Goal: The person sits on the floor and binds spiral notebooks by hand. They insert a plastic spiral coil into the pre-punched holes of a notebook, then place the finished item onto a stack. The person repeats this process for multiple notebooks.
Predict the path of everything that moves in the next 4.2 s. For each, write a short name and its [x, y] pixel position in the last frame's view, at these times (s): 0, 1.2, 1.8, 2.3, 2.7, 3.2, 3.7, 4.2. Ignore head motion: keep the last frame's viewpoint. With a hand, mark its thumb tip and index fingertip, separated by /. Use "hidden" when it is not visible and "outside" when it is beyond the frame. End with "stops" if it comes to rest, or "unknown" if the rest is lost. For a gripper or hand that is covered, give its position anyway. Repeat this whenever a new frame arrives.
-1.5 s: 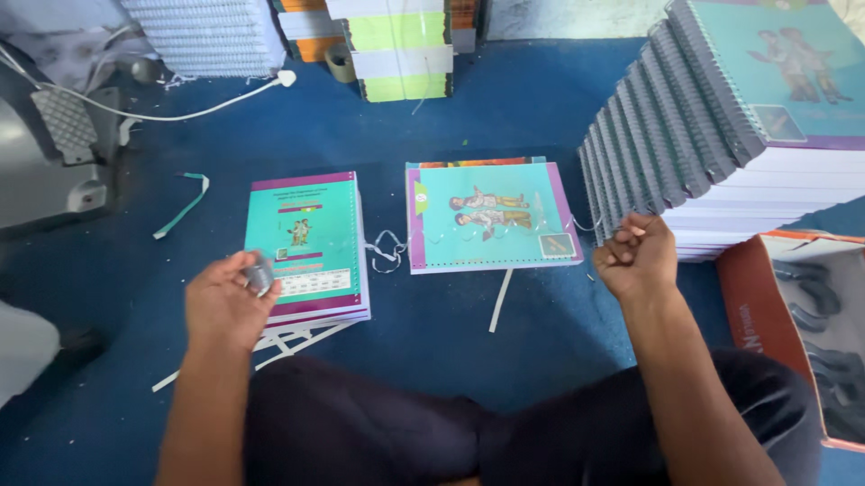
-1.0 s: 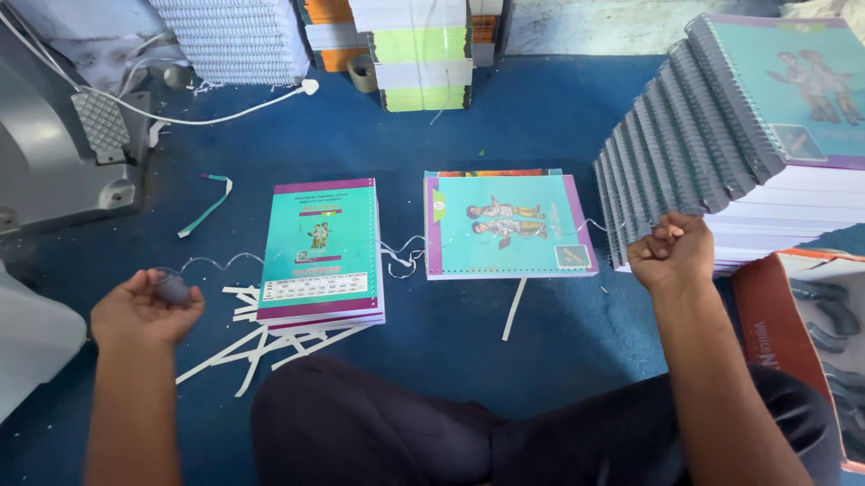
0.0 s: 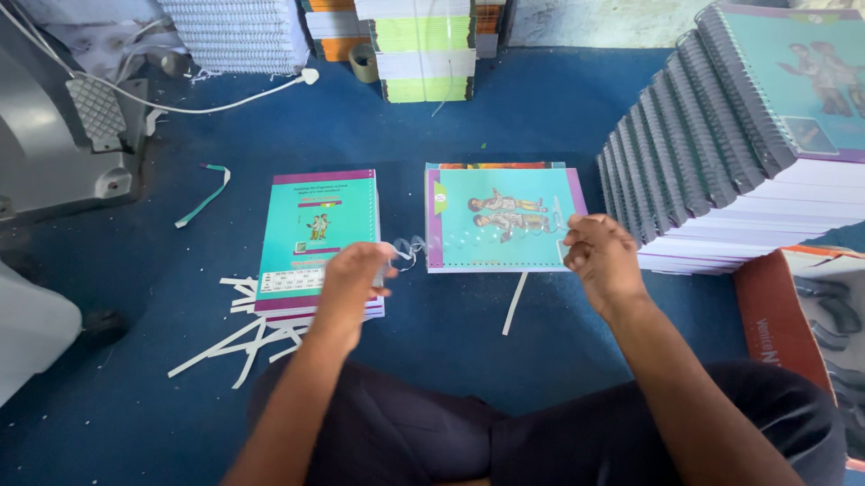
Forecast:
clear plastic spiral coil: [473, 239] [496, 262] [492, 268] [486, 272] [494, 268] [499, 266] [479, 242] [391, 236]
left hand: [384, 251]/[388, 256] [469, 284]/[475, 285] [480, 295]/[479, 284] [484, 303]/[481, 287] [478, 290]/[461, 274] [462, 283]/[470, 280] [392, 256]/[398, 258] [162, 270]/[166, 266]
right hand: [576, 220]/[580, 229] [495, 292]/[489, 278] [494, 294]/[484, 278] [492, 290]/[490, 276] [499, 286]/[498, 278] [505, 278]/[503, 273] [563, 233]/[557, 239] [608, 204]/[601, 210]

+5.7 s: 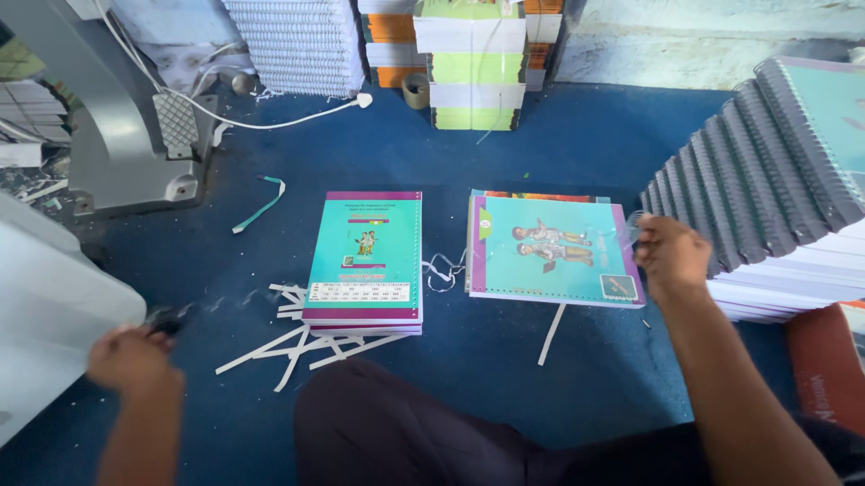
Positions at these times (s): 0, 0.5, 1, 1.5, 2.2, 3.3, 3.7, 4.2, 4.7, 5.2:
clear plastic spiral coil: [399, 274] [465, 258] [502, 277] [481, 294] [449, 291] [432, 312] [434, 310] [436, 310] [438, 319] [437, 324]
left hand: [122, 330]/[131, 324] [367, 263]/[370, 264] [454, 281]/[465, 288] [492, 270]/[498, 281] [446, 286]/[449, 299] [457, 285]/[457, 286] [458, 284]/[457, 295] [457, 281]/[456, 297] [466, 280]/[467, 299] [466, 282]/[469, 299]
right hand: [652, 222]/[648, 226] [554, 248]/[549, 254] [517, 276]/[514, 275] [489, 304]/[489, 292] [490, 327]/[483, 320] [465, 298]/[463, 302] [464, 298]/[462, 306] [472, 295]/[464, 304] stops

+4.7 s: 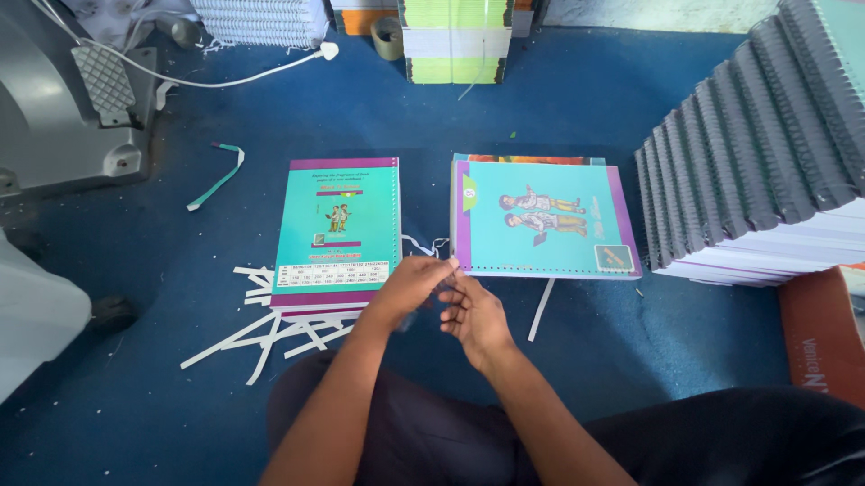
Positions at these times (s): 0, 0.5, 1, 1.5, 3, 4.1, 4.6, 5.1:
left hand: [453, 260]/[455, 280] [453, 261]/[456, 279] [453, 260]/[457, 278] [453, 261]/[456, 280] [452, 272]/[451, 261] [454, 259]/[455, 278] stops

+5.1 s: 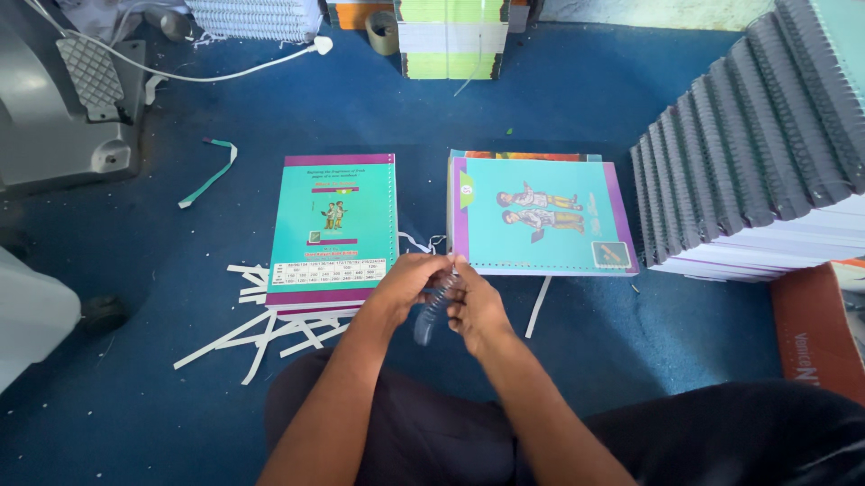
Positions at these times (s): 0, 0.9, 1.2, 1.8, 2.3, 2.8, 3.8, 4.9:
clear plastic spiral coil: [431, 308] [414, 306] [416, 303] stops
right hand: [461, 258]/[451, 285] [466, 278]/[459, 281] [463, 272]/[460, 280] [466, 270]/[457, 281] [466, 266]/[459, 279] [467, 262]/[455, 281] [465, 268]/[458, 280] [474, 266]/[464, 280]

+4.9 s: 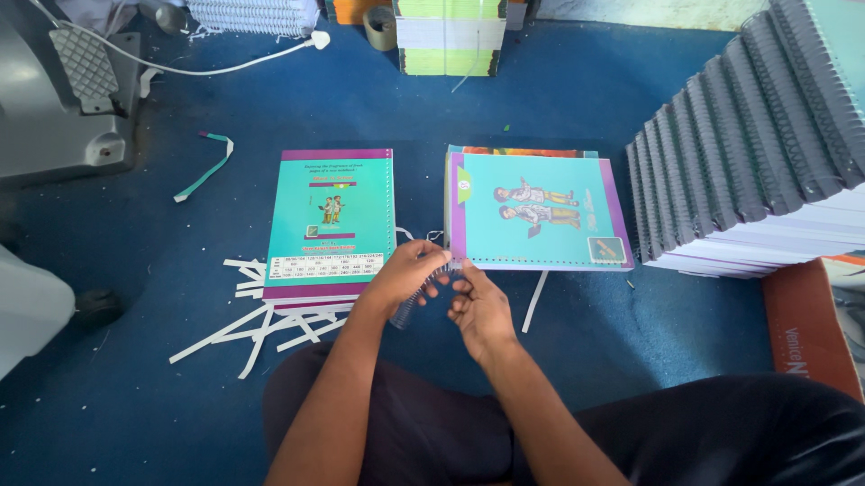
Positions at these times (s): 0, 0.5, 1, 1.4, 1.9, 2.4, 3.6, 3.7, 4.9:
left hand: [449, 254]/[445, 258] [452, 266]/[444, 251] [448, 255]/[446, 263] [456, 273]/[449, 250] [448, 255]/[449, 262] [456, 269]/[452, 252] [450, 256]/[442, 253] [449, 256]/[445, 258] [449, 266]/[440, 245]

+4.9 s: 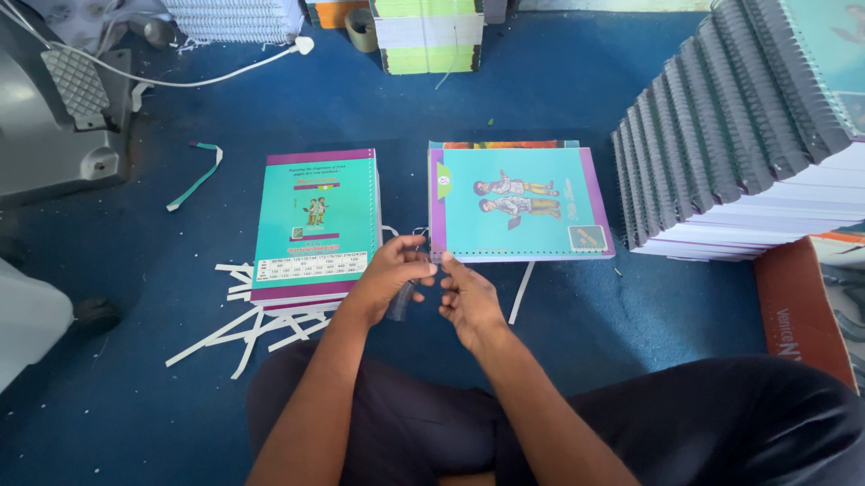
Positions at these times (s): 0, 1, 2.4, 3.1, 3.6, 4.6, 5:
right hand: [447, 257]/[446, 274] [452, 255]/[449, 275] [459, 256]/[448, 267] [459, 255]/[447, 264] [457, 260]/[460, 262] [470, 248]/[454, 273] [469, 255]/[458, 267]

